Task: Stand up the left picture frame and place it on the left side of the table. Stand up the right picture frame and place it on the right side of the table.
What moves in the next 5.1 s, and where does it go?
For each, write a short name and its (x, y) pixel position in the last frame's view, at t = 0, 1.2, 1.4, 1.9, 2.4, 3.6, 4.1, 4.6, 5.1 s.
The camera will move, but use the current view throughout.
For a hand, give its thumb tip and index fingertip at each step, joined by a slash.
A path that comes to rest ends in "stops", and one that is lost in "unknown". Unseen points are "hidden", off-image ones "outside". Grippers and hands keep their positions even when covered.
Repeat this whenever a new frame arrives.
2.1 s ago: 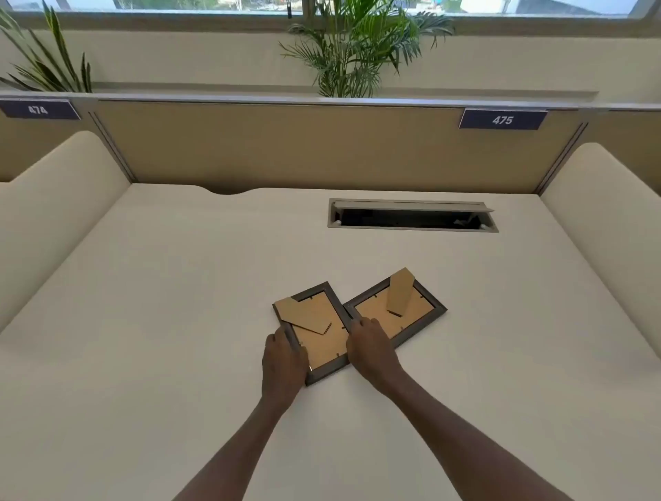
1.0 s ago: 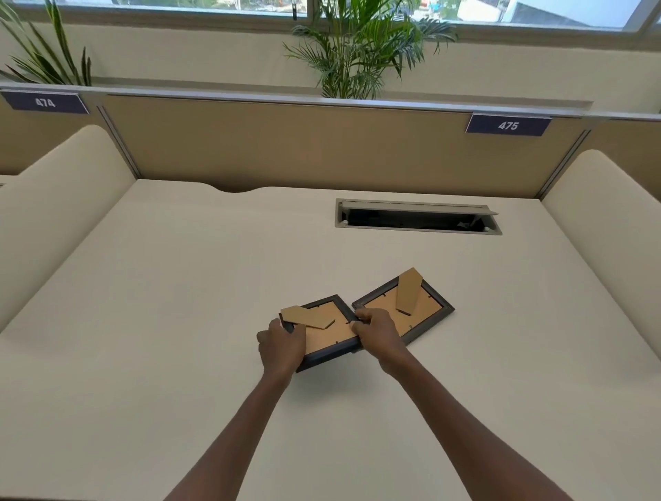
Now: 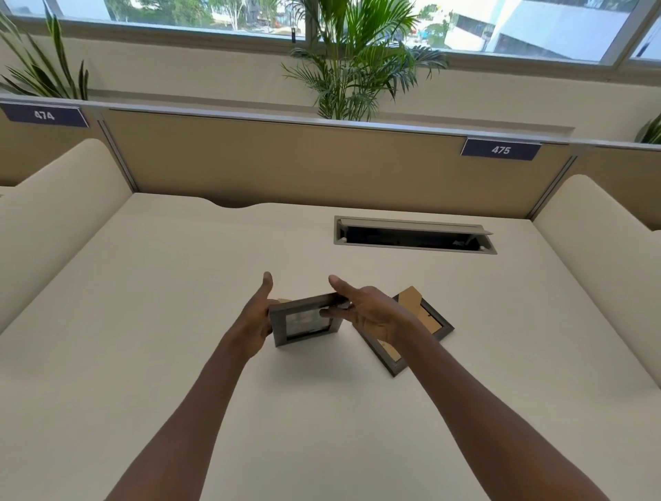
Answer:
black picture frame with birthday print: (307, 319) (292, 300) stops
brown picture frame with floral print: (408, 329) (408, 329) (408, 329) (408, 329) (408, 329) (410, 324) (415, 316) (424, 310) (419, 309)
left hand: (271, 274)/(302, 313) (255, 273)/(285, 282) (253, 275)/(283, 286) (249, 314)/(267, 336) (353, 342)/(352, 344) (378, 321)/(378, 325) (378, 294)/(389, 312) (398, 284)/(395, 309) (389, 293)/(384, 316)
right hand: (330, 281)/(325, 301) (319, 270)/(310, 290) (318, 275)/(307, 295) (357, 304)/(370, 323) (390, 343)/(393, 332) (423, 360)/(425, 353) (442, 327)/(438, 321) (452, 311)/(461, 305) (448, 293)/(455, 285)

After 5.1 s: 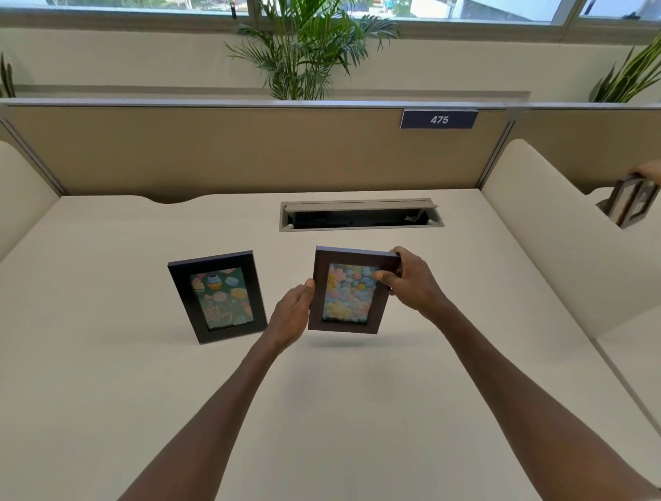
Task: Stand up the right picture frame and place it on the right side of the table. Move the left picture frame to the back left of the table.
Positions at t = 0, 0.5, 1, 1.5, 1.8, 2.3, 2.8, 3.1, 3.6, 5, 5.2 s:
black picture frame with birthday print: (220, 297) (220, 297) (220, 297) (220, 297) (220, 297) (220, 297) (220, 297) (220, 297) (220, 297) (181, 278) (145, 262)
brown picture frame with floral print: (350, 291) (344, 292) (336, 294) (316, 295) (308, 287) (299, 285) stops
left hand: (313, 279)/(317, 302) (311, 277)/(324, 280) (303, 283)/(317, 288) (285, 296)/(295, 302) (287, 338)/(277, 323) (298, 345)/(272, 328) (301, 347)/(271, 326) (296, 348)/(269, 329) (194, 314)/(183, 305) (145, 287)/(153, 287) (111, 273)/(118, 273)
right hand: (376, 272)/(383, 263) (368, 266)/(372, 259) (357, 282)/(349, 277) (337, 285)/(329, 280) (329, 277)/(321, 273) (321, 274)/(314, 269) (315, 274)/(310, 270) (312, 276)/(310, 274) (344, 263)/(360, 260) (208, 232)/(212, 226) (157, 213)/(170, 226)

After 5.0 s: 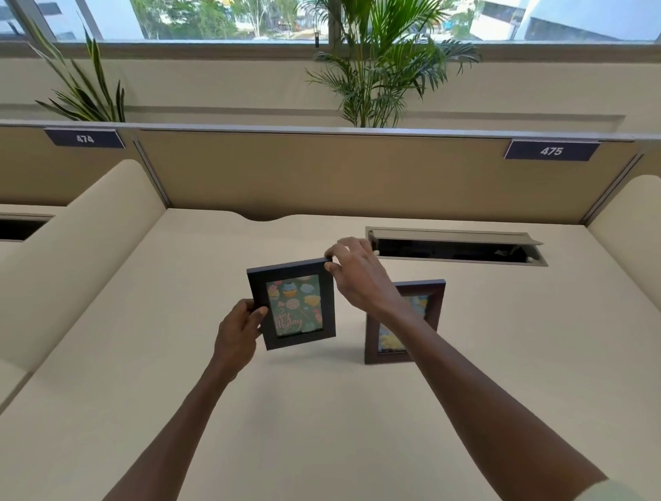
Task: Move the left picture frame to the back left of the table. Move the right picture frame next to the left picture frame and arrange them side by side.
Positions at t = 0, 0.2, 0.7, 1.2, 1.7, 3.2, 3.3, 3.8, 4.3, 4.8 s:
black picture frame with birthday print: (294, 305) (262, 286) (210, 267) (184, 259) (173, 259) stops
left hand: (260, 309)/(266, 310) (229, 292)/(235, 293) (181, 273)/(185, 272) (157, 266)/(163, 264) (145, 265)/(151, 263) (214, 315)/(197, 311) (239, 318)/(227, 312) (350, 321)/(351, 311) (367, 329)/(361, 315) (355, 331)/(354, 315)
right hand: (329, 262)/(329, 255) (284, 241)/(288, 252) (231, 224)/(222, 245) (207, 220)/(195, 244) (196, 224)/(185, 247) (275, 286)/(279, 283) (285, 290)/(286, 287) (401, 281)/(409, 264) (440, 298)/(425, 307) (429, 291)/(406, 301)

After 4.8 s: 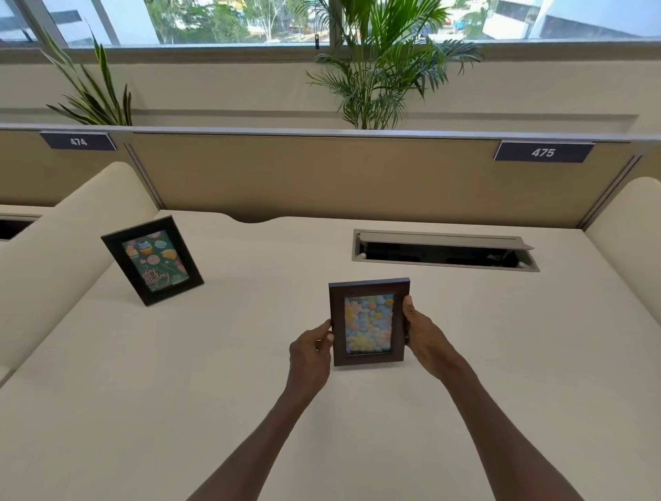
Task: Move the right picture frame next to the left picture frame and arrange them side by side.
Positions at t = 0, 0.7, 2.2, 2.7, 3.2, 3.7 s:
brown picture frame with floral print: (369, 322) (281, 270) (220, 242) stops
left hand: (326, 335)/(328, 320) (246, 283)/(251, 274) (226, 281)/(205, 275) stops
right hand: (403, 297)/(381, 306) (303, 242)/(291, 254) (239, 217)/(228, 229) (236, 215)/(227, 227) (233, 213)/(225, 227) (232, 212)/(221, 224)

